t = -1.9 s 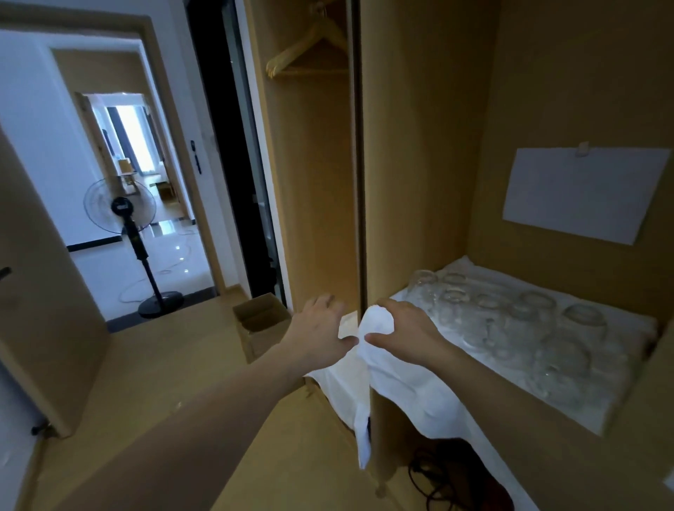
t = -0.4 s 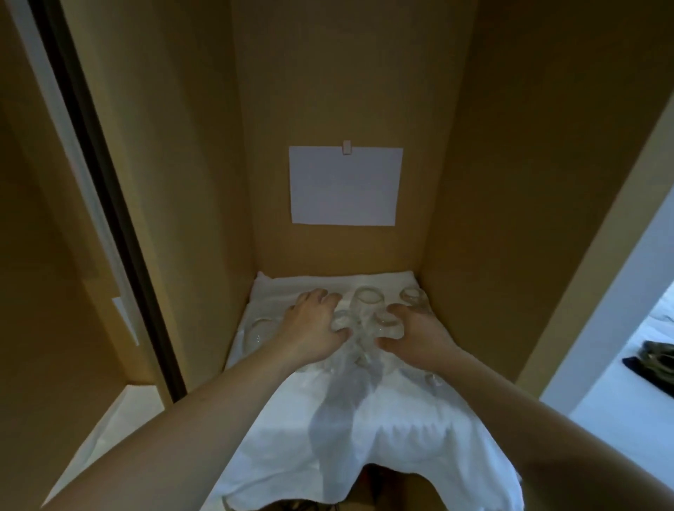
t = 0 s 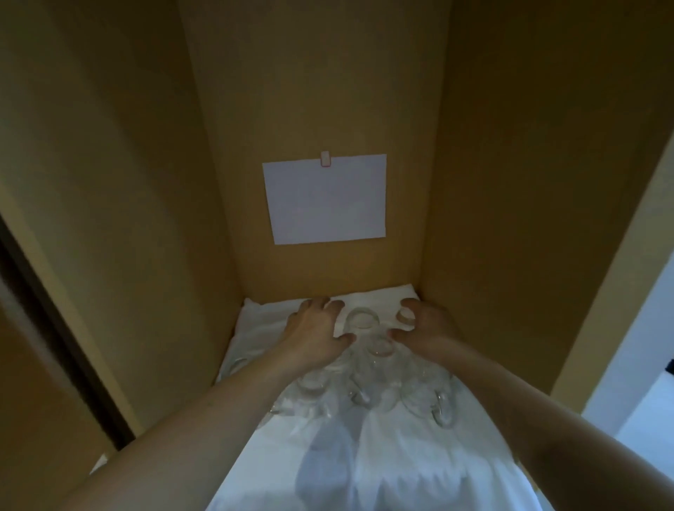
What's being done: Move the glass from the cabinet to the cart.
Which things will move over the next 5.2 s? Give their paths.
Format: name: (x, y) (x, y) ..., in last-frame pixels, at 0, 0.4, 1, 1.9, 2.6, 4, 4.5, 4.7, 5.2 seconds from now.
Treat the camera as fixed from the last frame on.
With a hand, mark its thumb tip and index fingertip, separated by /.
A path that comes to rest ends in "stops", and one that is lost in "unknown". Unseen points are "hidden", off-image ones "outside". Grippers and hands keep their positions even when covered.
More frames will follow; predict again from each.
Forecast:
dimpled glass mug with handle: (362, 328) (362, 328) (379, 325) (321, 258) (389, 280) hidden hidden hidden hidden
tall clear glass tumbler: (406, 318) (406, 318) (403, 297) (396, 259) (482, 300) hidden hidden hidden hidden
left hand: (355, 332)/(339, 299) (374, 319)/(362, 291) (385, 338)/(371, 310) (311, 241)/(319, 249) (367, 272)/(393, 285) unknown
right hand: (384, 330)/(399, 300) (392, 333)/(402, 304) (395, 337)/(403, 308) (388, 259)/(421, 262) (425, 327)/(513, 310) unknown

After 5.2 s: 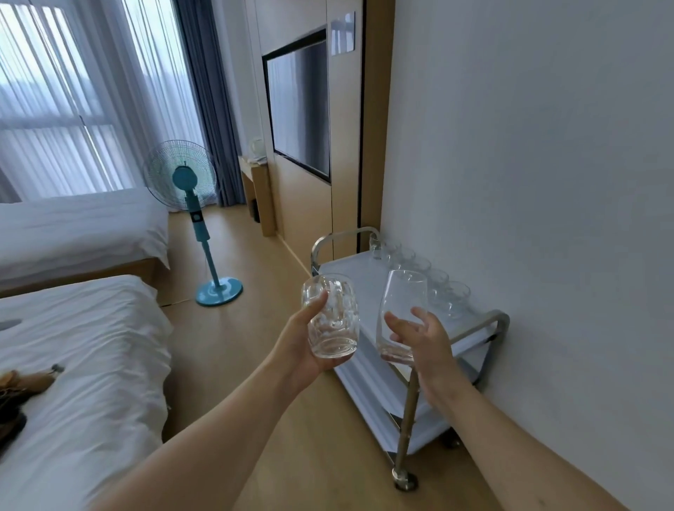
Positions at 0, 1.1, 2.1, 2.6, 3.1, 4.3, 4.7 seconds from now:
dimpled glass mug with handle: (331, 317) (321, 244) (322, 243) (345, 247) (357, 254) (369, 258) (369, 255)
tall clear glass tumbler: (402, 316) (365, 243) (353, 248) (367, 247) (377, 254) (362, 261) (351, 262)
left hand: (336, 298)/(352, 312) (327, 224)/(328, 237) (324, 232)/(319, 225) (346, 242)/(343, 230) (356, 252)/(355, 238) (360, 254)/(361, 244) (345, 262)/(348, 251)
right hand: (386, 314)/(408, 304) (353, 238)/(370, 240) (341, 244)/(360, 246) (355, 247)/(374, 246) (361, 257)/(381, 256) (346, 265)/(366, 260) (335, 261)/(357, 265)

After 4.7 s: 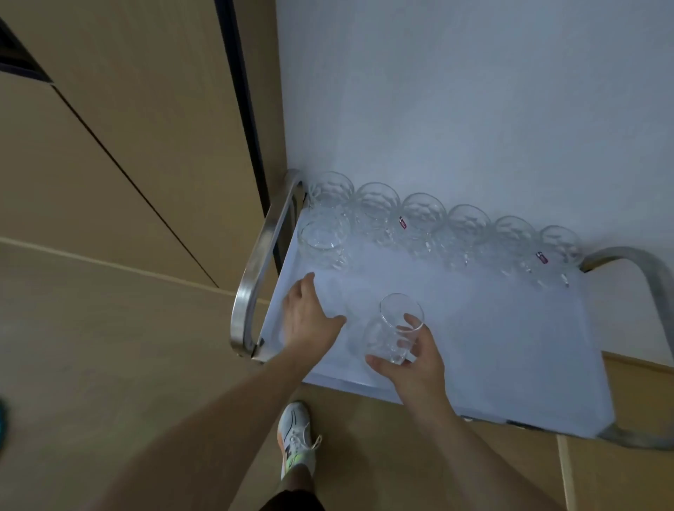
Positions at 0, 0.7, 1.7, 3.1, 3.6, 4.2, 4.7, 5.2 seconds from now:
tall clear glass tumbler: (394, 329) outside (366, 430) (464, 405) (474, 368) (474, 329) (471, 325) (467, 341)
left hand: (343, 315)/(308, 274) (378, 476)/(349, 423) (335, 399)/(322, 374) (432, 364)/(431, 344) (436, 361)/(433, 345) stops
right hand: (363, 358)/(398, 317) outside/(457, 473) (352, 415)/(378, 385) (446, 373)/(481, 357) (460, 339)/(494, 325) (464, 300)/(491, 292) (466, 298)/(492, 291) (455, 325)/(481, 312)

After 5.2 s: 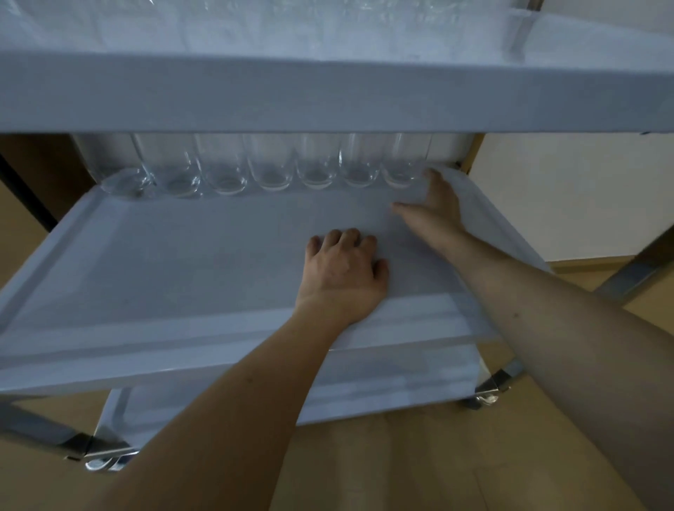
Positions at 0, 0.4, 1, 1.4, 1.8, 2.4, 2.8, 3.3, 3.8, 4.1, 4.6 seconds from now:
left hand: (380, 259)/(366, 252) (382, 259)/(368, 241) (388, 333)/(354, 285) unknown
right hand: (391, 203)/(423, 172) (405, 268)/(432, 232) (442, 324)/(477, 280) unknown

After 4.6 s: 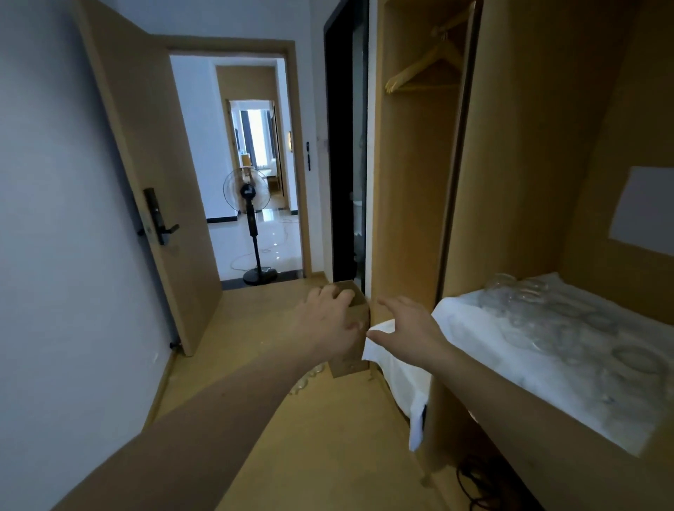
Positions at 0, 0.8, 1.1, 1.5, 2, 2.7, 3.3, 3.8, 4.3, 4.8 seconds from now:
dimpled glass mug with handle: (500, 292) (500, 292) (500, 292) (500, 292) (500, 292) (499, 299) (515, 268) (531, 207) (504, 205) (488, 230)
tall clear glass tumbler: hidden (537, 291) (537, 291) (537, 291) (537, 291) (535, 290) (552, 266) (603, 229) (559, 227) (548, 280)
left hand: (359, 318)/(351, 291) (428, 274)/(430, 259) (436, 275)/(441, 260) (457, 279)/(463, 265) (493, 267)/(492, 260) (517, 289)/(521, 279) (521, 266)/(527, 257) (528, 197)/(531, 206) (498, 203)/(519, 211) (488, 230)/(506, 240)
right hand: (365, 328)/(376, 296) (433, 288)/(455, 272) (439, 291)/(463, 278) (464, 289)/(489, 280) (508, 272)/(535, 264) (515, 296)/(534, 279) (529, 268)/(562, 252) (576, 224)/(615, 242) (532, 215)/(552, 231) (501, 271)/(545, 282)

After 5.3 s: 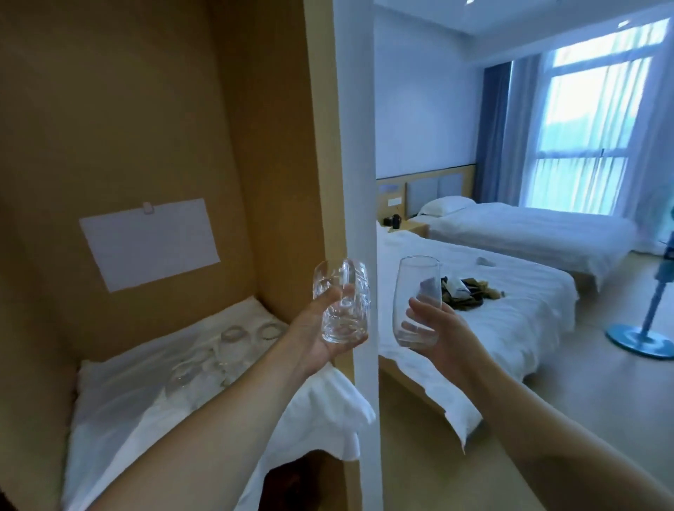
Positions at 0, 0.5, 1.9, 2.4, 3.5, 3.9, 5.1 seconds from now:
dimpled glass mug with handle: (341, 301) (487, 294) outside outside outside outside outside
tall clear glass tumbler: (417, 301) (573, 314) outside outside outside outside outside
left hand: (349, 292)/(352, 293) (504, 285)/(498, 292) outside outside outside outside outside
right hand: (407, 304)/(412, 298) (570, 307)/(560, 310) outside outside outside outside outside

